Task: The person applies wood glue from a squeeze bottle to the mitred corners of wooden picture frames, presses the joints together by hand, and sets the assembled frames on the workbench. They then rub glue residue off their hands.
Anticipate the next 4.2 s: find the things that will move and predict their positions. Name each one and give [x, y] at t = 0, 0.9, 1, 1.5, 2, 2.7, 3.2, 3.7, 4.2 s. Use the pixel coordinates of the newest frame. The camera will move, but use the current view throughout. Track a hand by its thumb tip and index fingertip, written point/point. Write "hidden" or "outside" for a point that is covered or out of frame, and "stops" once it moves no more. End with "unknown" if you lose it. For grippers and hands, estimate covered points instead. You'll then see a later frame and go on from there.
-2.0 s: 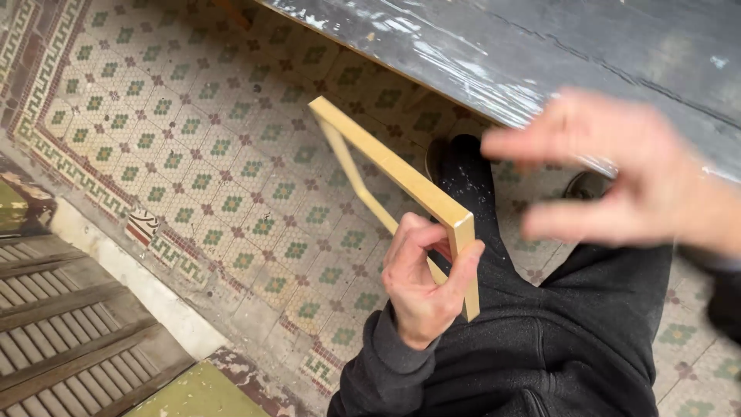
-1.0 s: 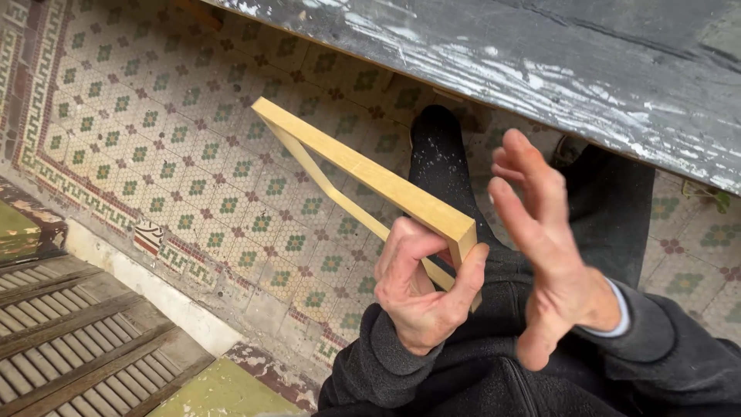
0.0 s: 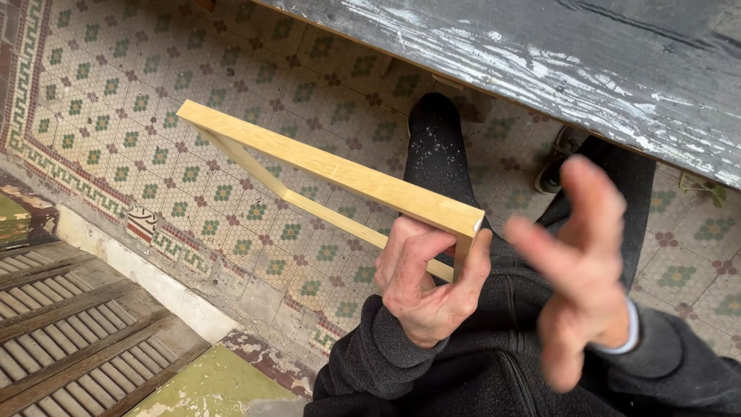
light wooden picture frame: [342, 185] [368, 185] [368, 185] [370, 183] [387, 187] [403, 194] [404, 197] stops
left hand: [481, 230]/[454, 236] [492, 242]/[461, 240] [492, 243]/[462, 239] [495, 247]/[461, 243] [486, 254]/[454, 244] [482, 266]/[455, 250] [484, 266]/[457, 253] [483, 260]/[457, 241] [487, 259]/[460, 241]
right hand: [558, 382]/[510, 220] [578, 357]/[511, 221] [557, 358]/[503, 214] [504, 261]/[515, 155] [527, 233]/[533, 121] [557, 346]/[562, 190] [540, 382]/[566, 230] [624, 322]/[495, 195] [576, 360]/[488, 204]

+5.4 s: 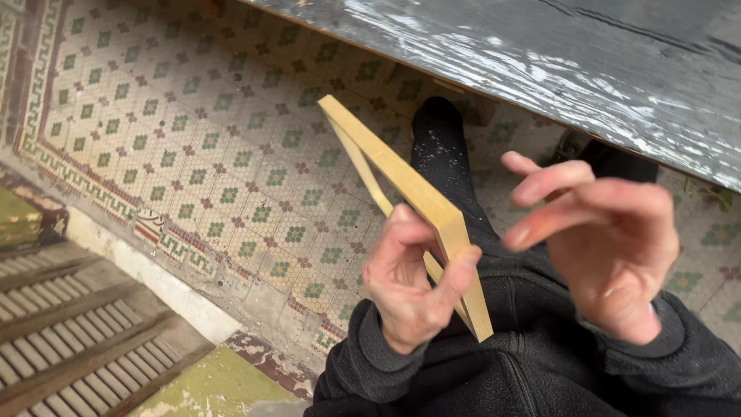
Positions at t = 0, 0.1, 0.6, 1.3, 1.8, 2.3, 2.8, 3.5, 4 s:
light wooden picture frame: [403, 199] [400, 202] [228, 188] [269, 199] [332, 235] [336, 231] [336, 231] [339, 228] [323, 227]
left hand: [470, 254]/[445, 238] [444, 235]/[425, 215] [307, 240]/[334, 186] [344, 187]/[341, 157] [471, 204]/[463, 167] [483, 208]/[475, 171] [478, 210]/[476, 172] [486, 216]/[481, 178] [477, 209]/[472, 170]
right hand: [613, 282]/[583, 188] [613, 266]/[581, 173] [586, 247]/[538, 202] [579, 283]/[507, 202] [569, 339]/[553, 185] [517, 345]/[548, 222] [611, 344]/[517, 176] [561, 356]/[517, 182] [513, 351]/[507, 198]

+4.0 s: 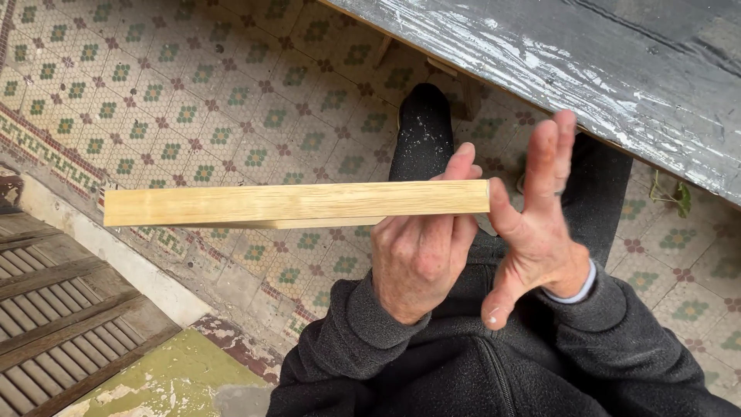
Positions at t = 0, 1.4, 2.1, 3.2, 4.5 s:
light wooden picture frame: [303, 205] [310, 205] [331, 184] [337, 183] [239, 151]
left hand: [468, 192]/[466, 150] [469, 212]/[471, 166] [477, 221]/[483, 185] [481, 222]/[489, 194] [378, 189]/[353, 120]
right hand: [497, 340]/[502, 180] [559, 263]/[539, 126] [519, 327]/[497, 202] [554, 319]/[525, 190] [614, 263]/[537, 132]

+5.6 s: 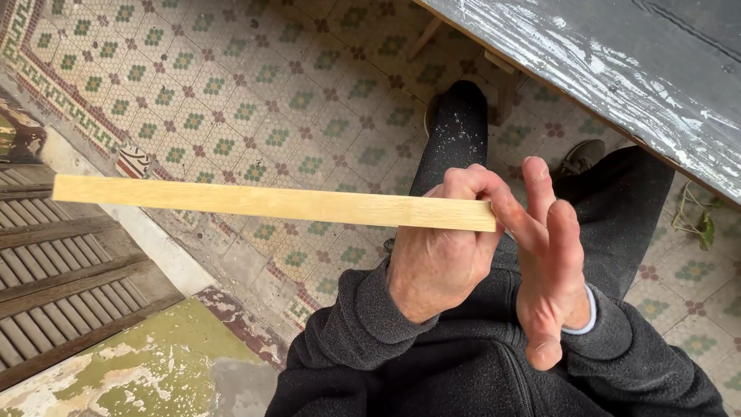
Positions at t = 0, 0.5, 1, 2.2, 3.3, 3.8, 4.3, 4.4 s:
light wooden picture frame: [278, 203] [277, 201] [286, 196] [299, 185] [289, 160] [258, 152] [305, 157] [310, 153]
left hand: [503, 211]/[493, 186] [501, 212]/[498, 188] [506, 225]/[504, 197] [510, 228]/[508, 203] [292, 172]/[289, 133] [423, 187]/[419, 156] [450, 191]/[441, 155] [451, 191]/[442, 156]
right hand: [547, 363]/[565, 201] [579, 371]/[619, 222] [598, 399]/[618, 236] [501, 236]/[578, 104] [618, 198]/[527, 152] [571, 307]/[507, 174] [519, 331]/[478, 168] [514, 330]/[478, 169]

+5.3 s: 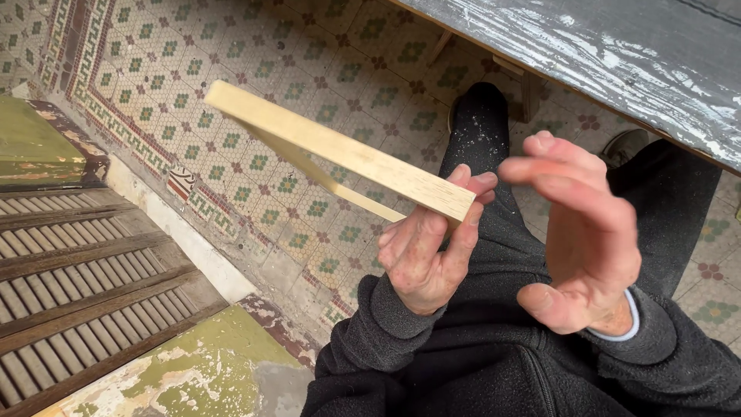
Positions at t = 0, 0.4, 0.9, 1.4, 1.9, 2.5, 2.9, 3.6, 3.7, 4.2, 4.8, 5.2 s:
light wooden picture frame: [339, 164] [311, 186] [341, 173] [364, 167] [353, 169] [334, 185] [314, 190] [331, 187] [333, 182] [349, 177] [353, 173] [359, 168]
left hand: [476, 201]/[463, 168] [472, 203]/[467, 181] [477, 215]/[477, 185] [479, 216]/[474, 188] [479, 213]/[474, 190] [476, 208]/[472, 183] [468, 205]/[466, 179] [484, 214]/[480, 189] [485, 213]/[480, 186] [487, 223]/[477, 194] [489, 219]/[486, 196] [485, 220]/[481, 193]
right hand: [533, 297]/[537, 183] [502, 313]/[559, 184] [482, 329]/[537, 220] [483, 324]/[571, 212] [496, 338]/[568, 211] [504, 341]/[568, 210] [713, 201]/[552, 139] [606, 302]/[489, 197] [553, 296]/[489, 194] [615, 358]/[512, 205] [596, 354]/[512, 231] [564, 359]/[509, 226]

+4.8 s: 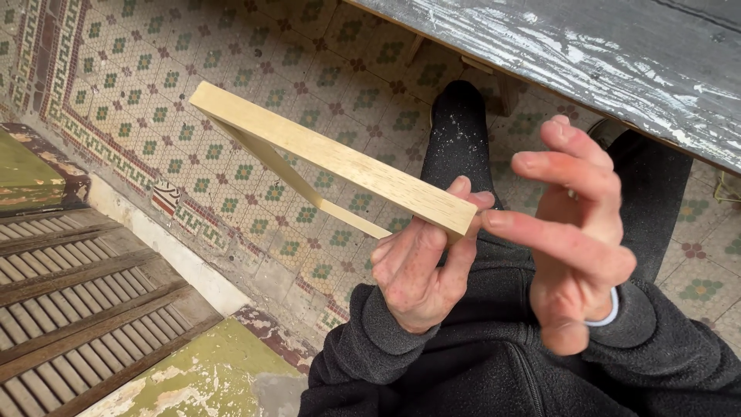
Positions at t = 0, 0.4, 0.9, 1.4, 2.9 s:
light wooden picture frame: [330, 176] [336, 170] [341, 167] [440, 69] outside
left hand: [470, 214]/[465, 191] [466, 215]/[459, 188] [470, 212]/[454, 180] [555, 172]/[579, 148] [633, 264]/outside
right hand: [581, 342]/[493, 224] [551, 349]/[489, 220] [554, 336]/[484, 205] outside/[673, 211] outside/[672, 287]

